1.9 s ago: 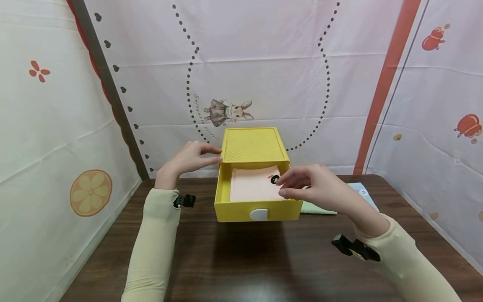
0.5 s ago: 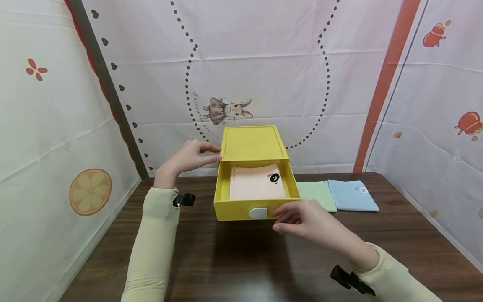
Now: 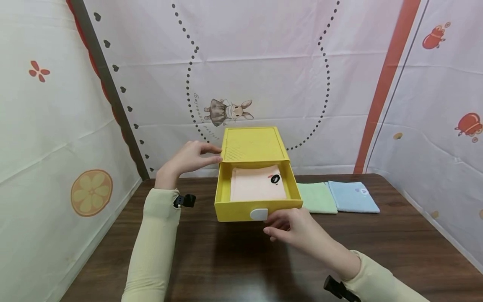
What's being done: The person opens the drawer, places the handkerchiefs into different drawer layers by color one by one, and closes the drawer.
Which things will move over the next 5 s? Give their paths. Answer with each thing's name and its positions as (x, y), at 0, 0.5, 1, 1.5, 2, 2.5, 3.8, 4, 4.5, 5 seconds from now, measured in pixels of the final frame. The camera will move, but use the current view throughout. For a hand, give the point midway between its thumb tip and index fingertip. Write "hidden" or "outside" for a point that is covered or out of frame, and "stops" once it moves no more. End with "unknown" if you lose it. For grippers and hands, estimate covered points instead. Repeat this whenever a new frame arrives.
yellow drawer with white tab: (257, 203) (257, 202) (257, 199) (256, 190) (256, 182) (255, 177) (255, 171) stops
right hand: (262, 231) (262, 229) (261, 222) (258, 208) (257, 199) (256, 192) (255, 182) (255, 181) (255, 182) (257, 188)

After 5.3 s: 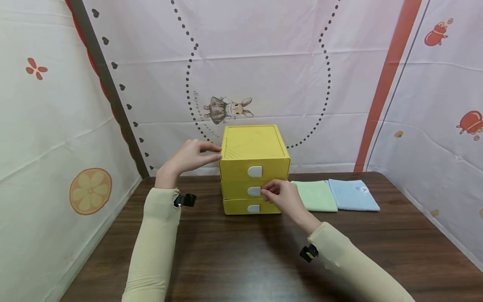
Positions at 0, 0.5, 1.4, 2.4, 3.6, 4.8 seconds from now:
yellow drawer with white tab: (254, 189) (254, 189) (254, 189) (255, 193) (257, 204) (258, 212)
right hand: (259, 192) (258, 197) (255, 199) (256, 204) (259, 222) (260, 235)

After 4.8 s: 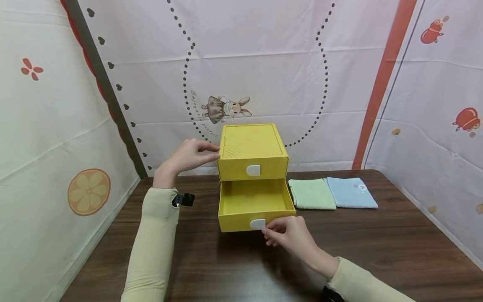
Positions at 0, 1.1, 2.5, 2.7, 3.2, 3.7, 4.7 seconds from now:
right hand: (259, 234) (261, 239) (312, 221) (318, 215) (333, 205) (348, 196) (360, 193)

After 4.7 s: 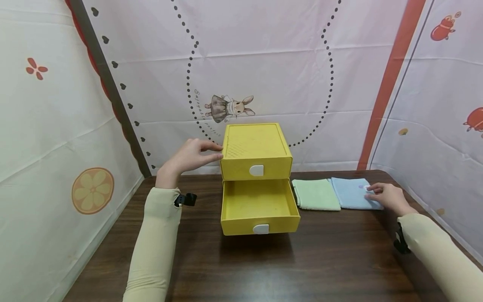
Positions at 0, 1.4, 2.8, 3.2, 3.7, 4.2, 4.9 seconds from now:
folded light blue handkerchief: (356, 194) (357, 194) (361, 192) (363, 191) (364, 190) (359, 187) (351, 183)
right hand: (365, 194) (365, 193) (370, 184) (372, 183) (374, 181) (370, 178) (366, 171)

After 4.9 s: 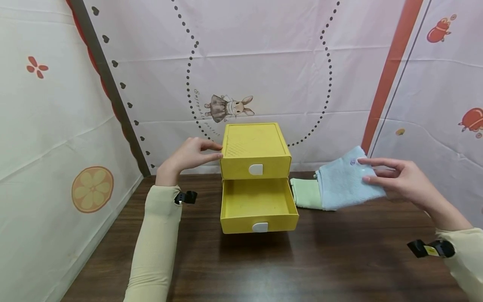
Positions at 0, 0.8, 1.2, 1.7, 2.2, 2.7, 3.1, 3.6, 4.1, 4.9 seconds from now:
folded light blue handkerchief: (349, 181) (334, 180) (321, 180) (305, 181) (290, 181) (286, 182) (286, 191) (287, 197) (288, 198) (276, 202)
right hand: (363, 170) (347, 168) (334, 169) (316, 169) (301, 169) (294, 170) (291, 179) (289, 187) (292, 192) (281, 192)

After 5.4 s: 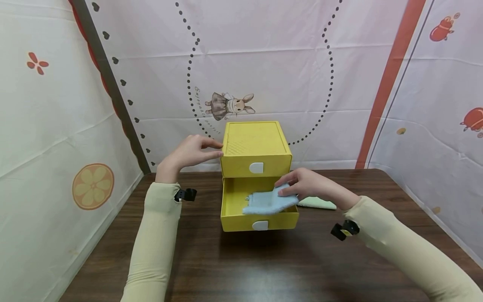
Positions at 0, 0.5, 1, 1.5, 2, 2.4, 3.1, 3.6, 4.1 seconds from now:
folded light blue handkerchief: (271, 201) (266, 198) (266, 198) (267, 198) (262, 197) (259, 196) stops

